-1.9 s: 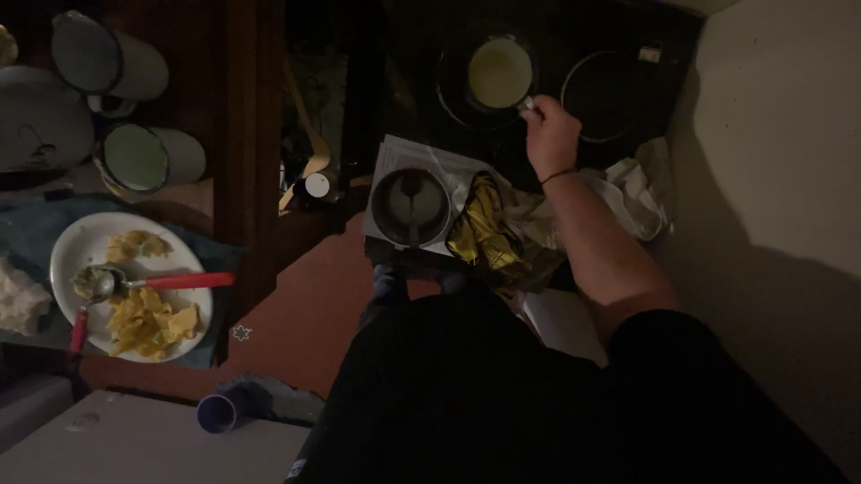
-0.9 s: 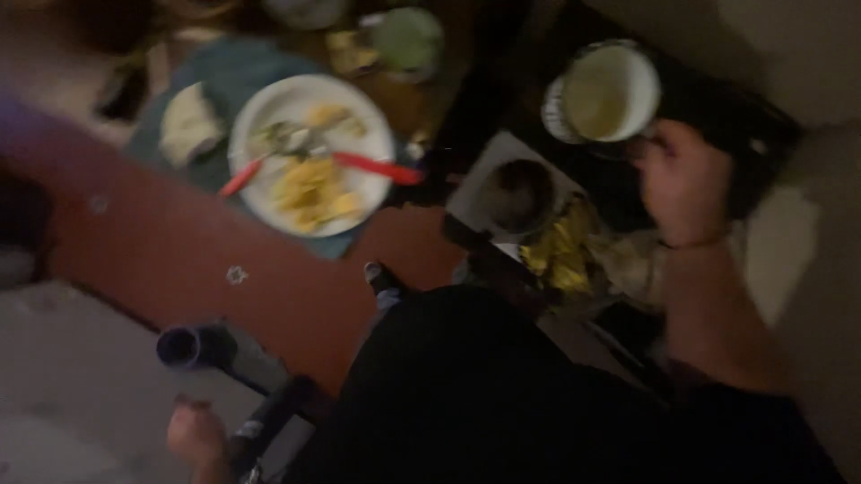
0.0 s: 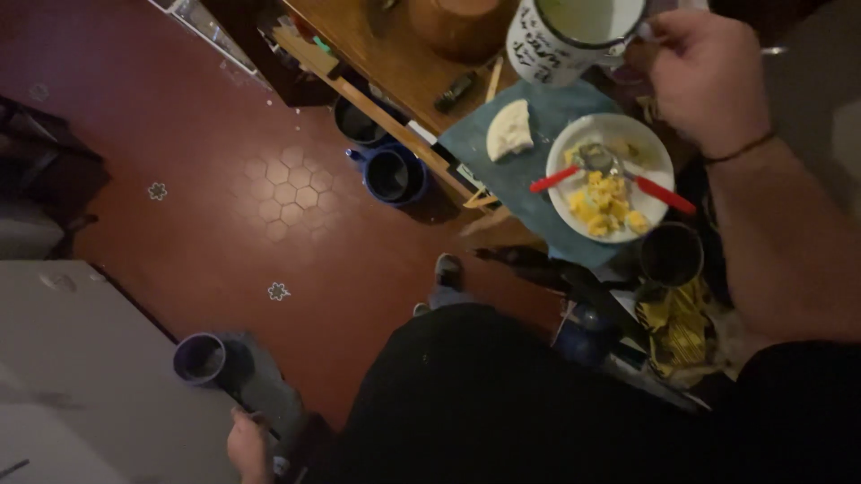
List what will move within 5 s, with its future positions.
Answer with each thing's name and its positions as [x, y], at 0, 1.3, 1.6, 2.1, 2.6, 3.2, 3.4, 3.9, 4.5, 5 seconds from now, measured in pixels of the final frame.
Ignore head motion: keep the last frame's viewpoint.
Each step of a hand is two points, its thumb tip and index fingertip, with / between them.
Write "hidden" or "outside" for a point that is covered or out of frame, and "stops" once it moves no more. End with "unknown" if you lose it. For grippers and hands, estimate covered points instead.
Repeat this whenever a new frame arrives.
white enamel mug with black lettering: [572, 27] outside outside outside outside stops
small white wax piece: hidden hidden hidden hidden hidden hidden hidden [524, 116] [564, 64] outside
left hand: [247, 415]/[247, 413] [394, 46]/outside [390, 44]/outside [379, 57]/[397, 6] [418, 113]/[431, 101] [466, 172]/[489, 160] [477, 168]/[502, 146] [493, 182]/[517, 135] [388, 24]/[386, 42] [390, 16]/[388, 29]
right hand: [629, 48]/[625, 45] [458, 25]/[506, 6] [455, 19]/[481, 23] [487, 49]/[520, 34] [505, 136]/[507, 94] [494, 140]/[499, 109] [504, 136]/[513, 115] [512, 132]/[521, 111] [550, 59]/[549, 53] outside

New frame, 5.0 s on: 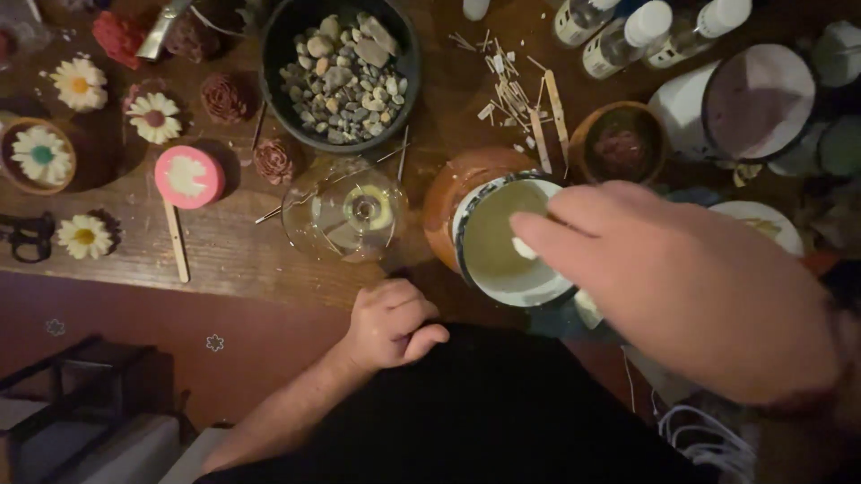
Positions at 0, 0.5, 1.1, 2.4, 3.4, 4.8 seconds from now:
small white wax piece: [525, 246] [508, 252] [491, 257] stops
left hand: [445, 332]/[436, 316] [436, 328]/[422, 320] [416, 328]/[406, 330] [409, 320]/[402, 336] [422, 317]/[410, 326] [468, 404]/[436, 399]
right hand: [597, 285]/[540, 240] [534, 255]/[521, 266] [631, 257]/[599, 229] [589, 297]/[600, 268] [526, 253]/[530, 276] [688, 284]/[675, 277]

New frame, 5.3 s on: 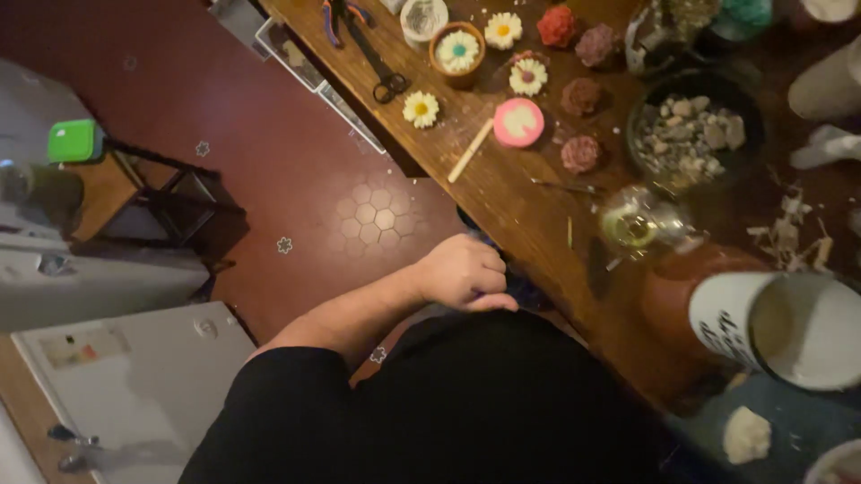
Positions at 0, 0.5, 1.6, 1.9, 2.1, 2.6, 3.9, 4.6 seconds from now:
left hand: [516, 306]/[483, 291] [453, 235]/[432, 221] [546, 349]/[528, 329] [638, 437]/[605, 409] [668, 478]/[648, 447] outside outside outside

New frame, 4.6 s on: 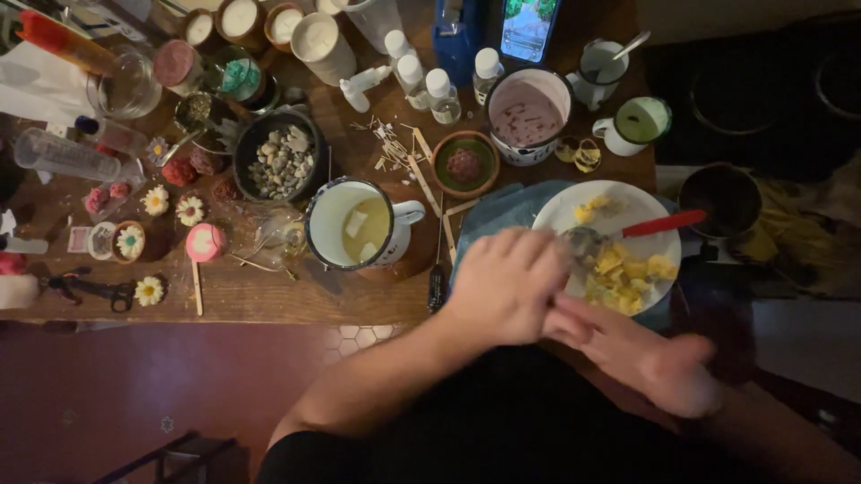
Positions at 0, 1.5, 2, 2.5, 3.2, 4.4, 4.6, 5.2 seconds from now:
red-handled metal spoon: [563, 275] [563, 275] [563, 275] [563, 275] [576, 265] [642, 256] stops
left hand: [580, 322]/[570, 250] [407, 377]/[415, 360] [398, 385]/[408, 368] [398, 387]/[410, 372] [396, 394]/[409, 377] [579, 310]/[595, 265] [590, 303]/[604, 259] [573, 293]/[550, 285]
right hand: [700, 341]/[566, 314] [578, 388]/[563, 370] [557, 355]/[541, 318] [548, 342]/[535, 306] [560, 326]/[559, 303] [708, 280]/[707, 283] stops

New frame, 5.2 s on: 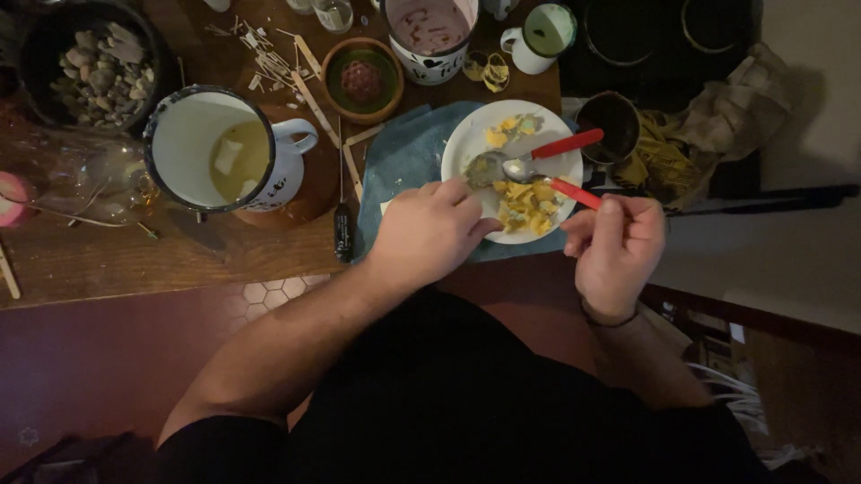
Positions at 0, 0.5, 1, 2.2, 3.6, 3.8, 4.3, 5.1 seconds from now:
red-handled metal spoon: [554, 183] [556, 190] [439, 189] [393, 147] [206, 144] [218, 157] [223, 159] [228, 141]
left hand: [490, 226]/[466, 220] [345, 274]/[324, 281] [261, 294]/[249, 294] [221, 285]/[215, 283] [223, 270]/[216, 268] [227, 269]/[222, 266] [233, 269]/[226, 268] [238, 272]/[230, 269]
right hand: [612, 203]/[608, 202] [565, 223]/[579, 234] [459, 199]/[453, 193] [389, 153]/[394, 130] [188, 130]/[174, 129] [208, 139]/[195, 139] [222, 146]/[202, 149] [229, 137]/[205, 133]

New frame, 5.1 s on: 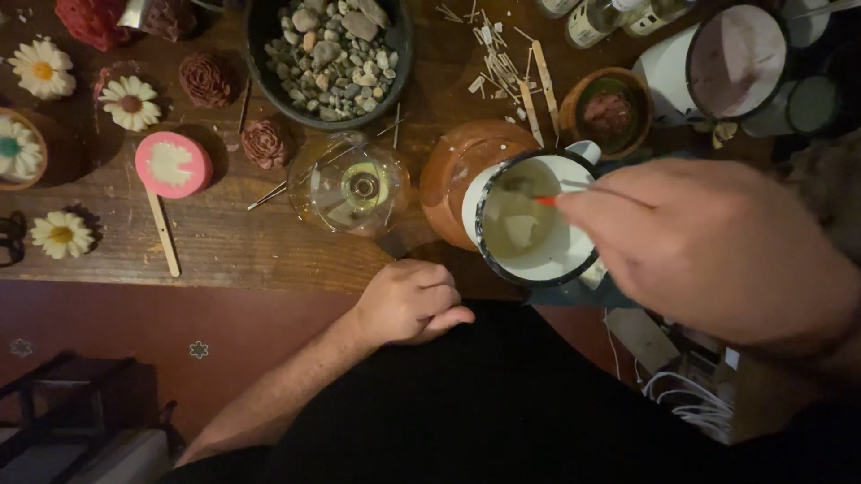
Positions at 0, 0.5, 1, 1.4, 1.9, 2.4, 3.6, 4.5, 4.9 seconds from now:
white enamel mug with black lettering: [534, 218] [534, 218] [534, 218] [536, 227] [540, 233] [536, 228] [541, 232] [533, 232] [530, 235]
red-handled metal spoon: [542, 200] [579, 219] hidden hidden hidden hidden hidden hidden hidden
left hand: [471, 316]/[448, 304] [467, 319]/[459, 300] [567, 341]/[480, 209] [568, 304]/[483, 180] [562, 306]/[496, 187] [562, 307]/[491, 176] [570, 302]/[505, 162] [560, 296]/[504, 164] [564, 296]/[503, 162]
right hand: [597, 221]/[567, 210] [606, 220]/[621, 228] [603, 232]/[607, 235] [564, 271]/[576, 262] [568, 264]/[583, 268] [554, 266]/[563, 260] [589, 234]/[584, 232] [593, 251]/[592, 252] [621, 215]/[613, 225]

